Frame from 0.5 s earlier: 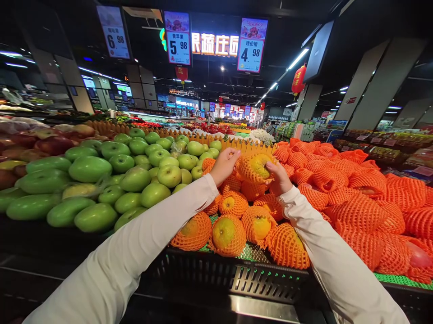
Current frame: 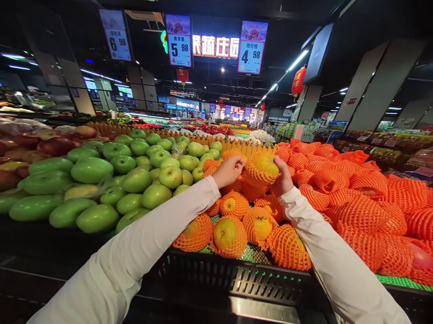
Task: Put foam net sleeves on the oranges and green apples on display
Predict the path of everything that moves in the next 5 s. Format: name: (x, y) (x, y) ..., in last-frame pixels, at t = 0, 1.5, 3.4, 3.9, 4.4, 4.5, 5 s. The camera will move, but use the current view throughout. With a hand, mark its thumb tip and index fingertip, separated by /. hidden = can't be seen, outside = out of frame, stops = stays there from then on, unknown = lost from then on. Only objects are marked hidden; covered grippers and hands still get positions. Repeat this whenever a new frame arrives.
orange in a foam net: (262, 168) (241, 149) (274, 165) hidden hidden hidden hidden
left hand: (241, 167)/(242, 169) (251, 163)/(233, 141) (279, 168)/(274, 157) unknown
right hand: (273, 158)/(267, 159) (281, 159)/(289, 159) unknown

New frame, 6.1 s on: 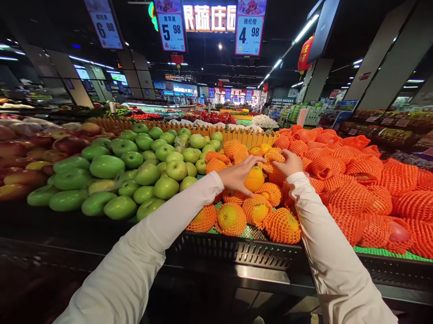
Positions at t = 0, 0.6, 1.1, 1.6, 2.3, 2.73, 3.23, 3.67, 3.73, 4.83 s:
orange foam net sleeve: (273, 159) (273, 159) (271, 155) (262, 163) (259, 170) (258, 174) (255, 176) stops
left hand: (254, 197)/(266, 168) (255, 191)/(266, 171) (254, 169)/(258, 159) (257, 167)/(254, 167) (251, 170)/(247, 152) (257, 163)/(255, 173) (248, 172)/(242, 172) (240, 181)/(240, 179) (240, 181)/(241, 179) (243, 186)/(246, 177)
right hand: (272, 161)/(277, 157) (270, 162)/(274, 161) (267, 156)/(270, 153) (260, 164)/(258, 151) (263, 164)/(258, 163) (261, 163)/(260, 164) (254, 168)/(263, 169) unknown

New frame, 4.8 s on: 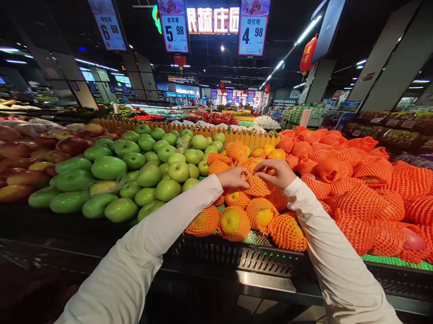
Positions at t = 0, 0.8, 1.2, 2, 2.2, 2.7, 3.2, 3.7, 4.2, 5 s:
orange: (258, 184) (259, 183) (265, 163) (266, 162) (268, 160) (265, 161) (252, 162) (254, 165) (257, 172) (263, 165)
orange foam net sleeve: (256, 182) (257, 184) (263, 164) (265, 162) (268, 160) (264, 161) (248, 160) (252, 164) (257, 172) (262, 165)
left hand: (247, 189)/(249, 179) (247, 188)/(250, 179) (255, 160)/(250, 153) (258, 167)/(255, 157) (260, 173)/(258, 165) (259, 160)/(248, 168) (256, 165)/(250, 154) (259, 168)/(253, 157) (262, 181)/(260, 162) (254, 159)/(250, 153)
right hand: (254, 174)/(254, 174) (259, 192)/(254, 171) (265, 162)/(268, 155) (265, 165)/(269, 154) (268, 161)/(271, 154) (266, 158)/(269, 155) (258, 165)/(257, 149) (265, 159)/(266, 160) (263, 155)/(260, 161) (260, 163)/(256, 157)

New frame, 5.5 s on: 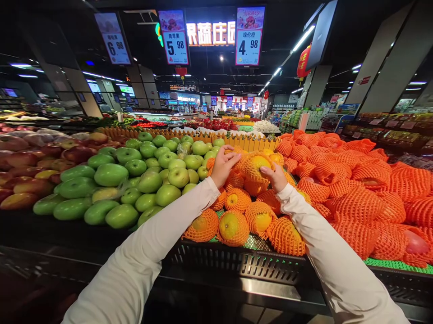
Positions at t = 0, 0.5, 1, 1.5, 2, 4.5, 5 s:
orange: (258, 168) (266, 164) (234, 148) (232, 148) (232, 147) (248, 135) (227, 148)
orange foam net sleeve: (256, 169) (264, 165) (234, 151) (232, 150) (232, 150) (248, 135) (227, 148)
left hand: (243, 155)/(233, 151) (254, 173)/(248, 154) (244, 163)/(227, 135) (243, 160)/(223, 137) (241, 160)/(222, 136) (255, 137)/(252, 136) (234, 156)/(224, 143)
right hand: (258, 167)/(257, 163) (272, 156)/(262, 159) (275, 155)/(281, 155) (247, 186)/(259, 176) (255, 190)/(261, 175) (288, 163)/(288, 156) (286, 164)/(285, 156)

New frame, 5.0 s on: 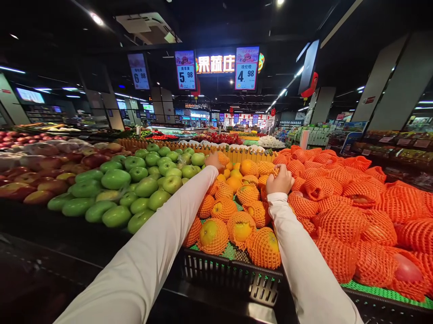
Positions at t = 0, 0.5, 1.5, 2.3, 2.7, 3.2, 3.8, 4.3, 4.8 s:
orange: hidden hidden (235, 179) (230, 188) (228, 186) (234, 194) (236, 199) stops
orange foam net sleeve: (274, 171) (281, 165) (280, 164) (251, 170) (258, 174) (260, 171) (248, 173) (239, 176) (247, 175)
left hand: (227, 168)/(220, 155) (250, 162)/(240, 159) (248, 184)/(241, 179) (228, 206)/(239, 185) (231, 199)/(237, 179) (235, 205)/(246, 185) (240, 192)/(243, 179) (233, 180)/(233, 174) (230, 179)/(231, 175)
right hand: (273, 177)/(273, 170) (281, 177)/(285, 168) (280, 176)/(284, 167) (257, 178)/(258, 172) (256, 180)/(260, 165) (258, 173)/(264, 169) (255, 178)/(252, 171) (238, 182)/(241, 180) (267, 173)/(263, 169)

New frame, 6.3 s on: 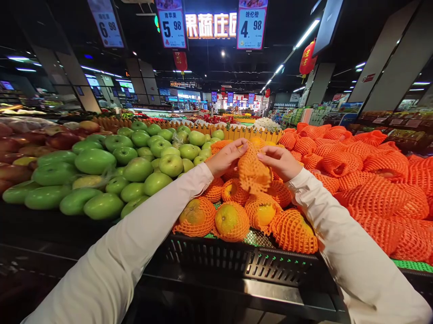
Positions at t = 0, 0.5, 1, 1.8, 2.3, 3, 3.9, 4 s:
orange: (258, 177) (258, 177) (258, 177) (253, 171) (254, 172) (245, 150) (249, 154) (250, 155)
orange foam net sleeve: (254, 170) (262, 165) (257, 168) (254, 169) (256, 171) (248, 149) (251, 153) (253, 153)
left hand: (254, 145)/(249, 151) (254, 160)/(250, 158) (246, 171)/(245, 172) (255, 160)/(244, 167) unknown

